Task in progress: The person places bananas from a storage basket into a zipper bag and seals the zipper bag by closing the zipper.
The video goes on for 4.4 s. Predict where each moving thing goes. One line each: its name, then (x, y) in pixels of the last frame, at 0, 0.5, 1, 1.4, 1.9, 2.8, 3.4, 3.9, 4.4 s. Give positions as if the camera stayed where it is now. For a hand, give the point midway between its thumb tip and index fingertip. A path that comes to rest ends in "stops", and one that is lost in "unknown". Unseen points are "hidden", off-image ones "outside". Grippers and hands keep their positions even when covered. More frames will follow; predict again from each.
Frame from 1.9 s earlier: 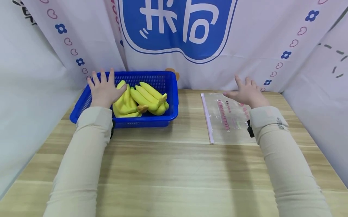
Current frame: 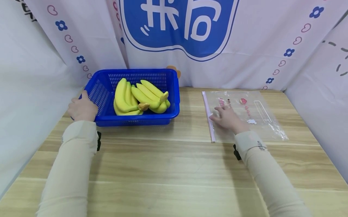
clear plastic zipper bag: (244, 115) (244, 115) (245, 113) (246, 111) (247, 110) (248, 108) stops
right hand: (208, 112) (204, 115) (207, 114) (210, 111) (213, 109) (216, 108) (220, 103) (221, 101) (222, 97)

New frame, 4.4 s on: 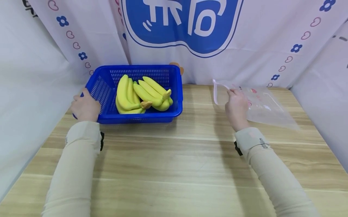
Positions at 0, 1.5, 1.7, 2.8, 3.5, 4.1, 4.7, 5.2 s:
clear plastic zipper bag: (255, 105) (250, 103) (250, 102) (248, 102) stops
left hand: (85, 95) (86, 95) (86, 95) (92, 92) (131, 80) (148, 86) (150, 92) (149, 90)

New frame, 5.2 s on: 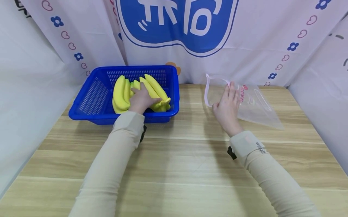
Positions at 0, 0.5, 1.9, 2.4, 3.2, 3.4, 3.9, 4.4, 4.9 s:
banana bunch with yellow stem: (154, 92) (157, 91) (158, 91) (158, 91) (156, 87) (155, 84) (153, 78) (153, 75) (157, 75)
left hand: (146, 90) (150, 89) (148, 95) (147, 92) (145, 89) (144, 87) (141, 83) (140, 79) (143, 77)

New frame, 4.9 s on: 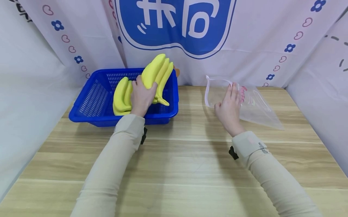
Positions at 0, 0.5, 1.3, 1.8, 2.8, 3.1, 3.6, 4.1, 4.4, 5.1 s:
clear plastic zipper bag: (245, 104) (245, 102) (246, 100) (245, 100) (244, 99) (243, 99) (240, 99) (238, 99) stops
banana bunch with yellow stem: (157, 77) (160, 74) (170, 76) (168, 77) (181, 76) (186, 77) (193, 83) (195, 85) (197, 86) (199, 92)
left hand: (143, 79) (146, 75) (155, 81) (152, 81) (162, 77) (164, 79) (171, 82) (175, 84) (175, 85) (177, 85)
right hand: (220, 94) (224, 91) (229, 87) (228, 86) (223, 86) (221, 87) (217, 87) (213, 86) stops

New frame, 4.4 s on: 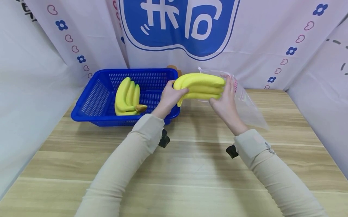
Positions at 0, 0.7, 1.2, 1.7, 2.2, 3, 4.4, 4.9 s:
clear plastic zipper bag: (239, 101) (238, 102) (235, 104) (233, 104) (234, 105) (235, 107) hidden (237, 109)
banana bunch with yellow stem: (200, 87) (201, 93) (201, 94) (203, 95) (206, 98) (214, 107) hidden (214, 108)
left hand: (177, 85) (180, 86) (181, 87) (183, 88) (188, 88) (182, 87) (128, 81) (116, 90)

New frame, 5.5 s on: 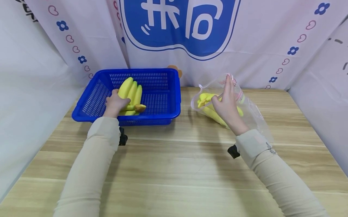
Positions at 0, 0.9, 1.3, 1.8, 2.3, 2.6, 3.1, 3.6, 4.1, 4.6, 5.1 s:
banana bunch with brown stem: (129, 97) (130, 97) (133, 97) (133, 97) (130, 87) (135, 81) (148, 76) (162, 78) (176, 79) (186, 81) (193, 83)
left hand: (118, 94) (118, 96) (118, 100) (118, 100) (116, 92) (121, 85) (133, 80) (147, 80) (160, 80) (170, 78) (179, 79)

